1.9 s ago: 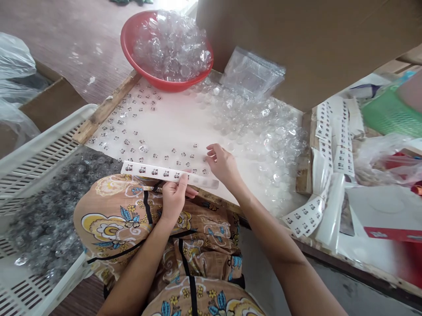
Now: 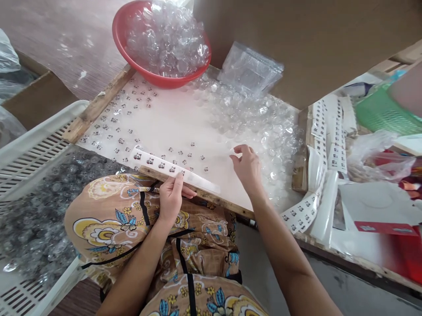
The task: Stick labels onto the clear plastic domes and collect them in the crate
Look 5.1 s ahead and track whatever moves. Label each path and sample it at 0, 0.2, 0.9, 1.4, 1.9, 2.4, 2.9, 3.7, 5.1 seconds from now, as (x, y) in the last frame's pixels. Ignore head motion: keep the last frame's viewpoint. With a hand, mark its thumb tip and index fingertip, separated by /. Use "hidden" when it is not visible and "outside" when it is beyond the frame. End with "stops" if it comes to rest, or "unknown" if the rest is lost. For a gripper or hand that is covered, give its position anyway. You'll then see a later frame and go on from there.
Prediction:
white label strip: (175, 170) (174, 170) (176, 170) (175, 172) (186, 179) (189, 180) (189, 180) (188, 180) (192, 183)
clear plastic dome: hidden hidden hidden hidden hidden hidden (224, 160) (213, 158) hidden
left hand: (182, 174)/(189, 171) (182, 174)/(188, 171) (183, 175)/(189, 171) (183, 175)/(189, 172) (186, 178)/(191, 176) (186, 177)/(193, 187) (187, 177)/(194, 182) (179, 175)/(183, 165) (180, 175)/(187, 172)
right hand: (231, 155)/(230, 152) (234, 155)/(233, 153) (226, 164)/(228, 154) (226, 174)/(226, 167) (199, 181)/(194, 178) (223, 161)/(224, 162) (226, 158)/(227, 159) (190, 177)/(187, 178) (209, 162)/(210, 156)

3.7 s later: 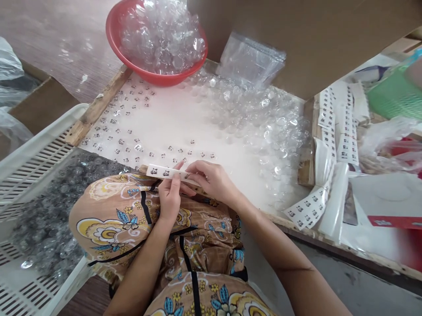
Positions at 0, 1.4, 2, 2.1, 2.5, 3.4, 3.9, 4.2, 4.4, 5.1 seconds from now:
right hand: (190, 175)/(186, 176) (210, 159)/(211, 153) (164, 159)/(165, 133) (146, 154)/(145, 131) (194, 125)/(195, 114) (222, 160)/(221, 152) (228, 157)/(229, 151) (238, 152)/(235, 148) (237, 151)/(233, 146) (232, 156)/(226, 150)

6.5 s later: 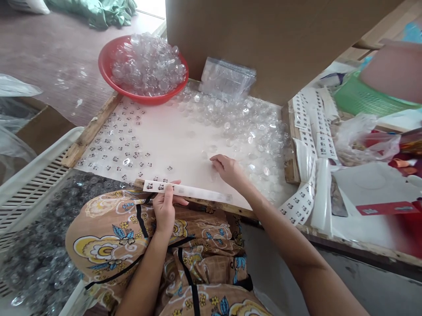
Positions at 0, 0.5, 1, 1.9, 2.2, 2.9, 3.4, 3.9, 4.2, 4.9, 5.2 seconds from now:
white label strip: (187, 191) (188, 192) (188, 191) (187, 191) (188, 192) (188, 191) (189, 192) (188, 191) (190, 193) (194, 200) (194, 200)
left hand: (170, 186)/(179, 182) (170, 186)/(179, 182) (170, 186)/(179, 181) (170, 186)/(179, 182) (170, 186)/(179, 182) (170, 186)/(179, 183) (170, 186)/(180, 183) (171, 186)/(183, 194) (168, 187)/(183, 199) (168, 189)/(183, 194) (168, 189)/(183, 194)
right hand: (216, 161)/(210, 161) (203, 158)/(198, 155) (199, 164)/(198, 156) (204, 155)/(201, 150) (213, 158)/(212, 151) (205, 157)/(198, 152) (197, 155)/(195, 145) (179, 183)/(176, 181) (179, 188)/(175, 187) (190, 171)/(192, 172) (189, 171)/(188, 173)

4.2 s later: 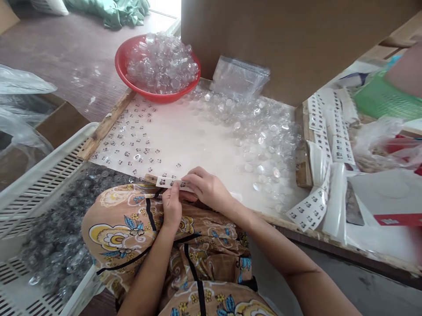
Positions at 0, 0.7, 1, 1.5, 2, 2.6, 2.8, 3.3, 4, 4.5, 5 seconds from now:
white label strip: (198, 190) (202, 197) (202, 197) (201, 197) (201, 200) (210, 208) (210, 207) (204, 200) (204, 201) (207, 207) (178, 185)
clear plastic dome: hidden (198, 170) (196, 170) (186, 166) stops
clear plastic dome: hidden hidden hidden hidden hidden hidden hidden (203, 163) (194, 161) stops
left hand: (177, 182)/(191, 195) (177, 184)/(191, 191) (177, 184)/(191, 190) (176, 183)/(190, 191) (174, 184)/(186, 193) (187, 184)/(193, 204) (187, 185)/(193, 205) (185, 186)/(194, 202) (186, 185)/(194, 202) (189, 185)/(194, 201) (190, 187)/(193, 203)
right hand: (188, 184)/(184, 183) (199, 168)/(201, 169) (198, 169)/(197, 170) (188, 166)/(184, 165) (176, 182)/(177, 181) (184, 180)/(182, 180) (184, 182)/(183, 182) (205, 159)/(208, 161) (196, 160)/(193, 157) (176, 176)/(175, 178) (179, 176)/(176, 180)

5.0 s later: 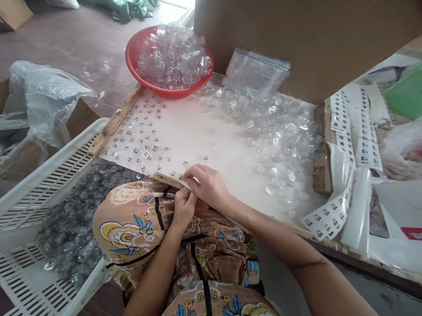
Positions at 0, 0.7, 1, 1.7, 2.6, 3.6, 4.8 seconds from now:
white label strip: (187, 185) (215, 204) (215, 204) (186, 248) (161, 185) (377, 211) (381, 193)
left hand: (199, 187)/(202, 204) (198, 186)/(203, 203) (198, 186)/(204, 205) (188, 188)/(187, 204) (189, 182)/(193, 191) (194, 181)/(192, 184) (195, 181)/(194, 182)
right hand: (188, 176)/(185, 180) (221, 155)/(224, 154) (221, 155)/(222, 154) (191, 177)/(179, 177) (204, 175)/(202, 180) (380, 222)/(381, 222) (358, 212)/(379, 199)

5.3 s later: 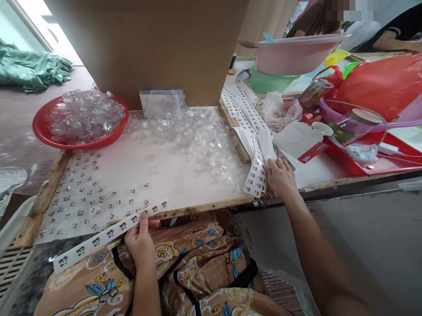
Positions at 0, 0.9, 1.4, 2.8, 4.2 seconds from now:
white label strip: (268, 149) (270, 156) (269, 161) hidden hidden
white label strip: (111, 233) (111, 234) (119, 232) (106, 213) (110, 211)
left hand: (146, 214)/(150, 216) (146, 215)/(148, 213) (145, 215)/(154, 221) (132, 197)/(142, 201) (135, 196)/(145, 200)
right hand: (266, 168)/(268, 160) (270, 169)/(269, 159) (237, 165)/(234, 158) (156, 164)/(158, 165) (157, 174)/(151, 174)

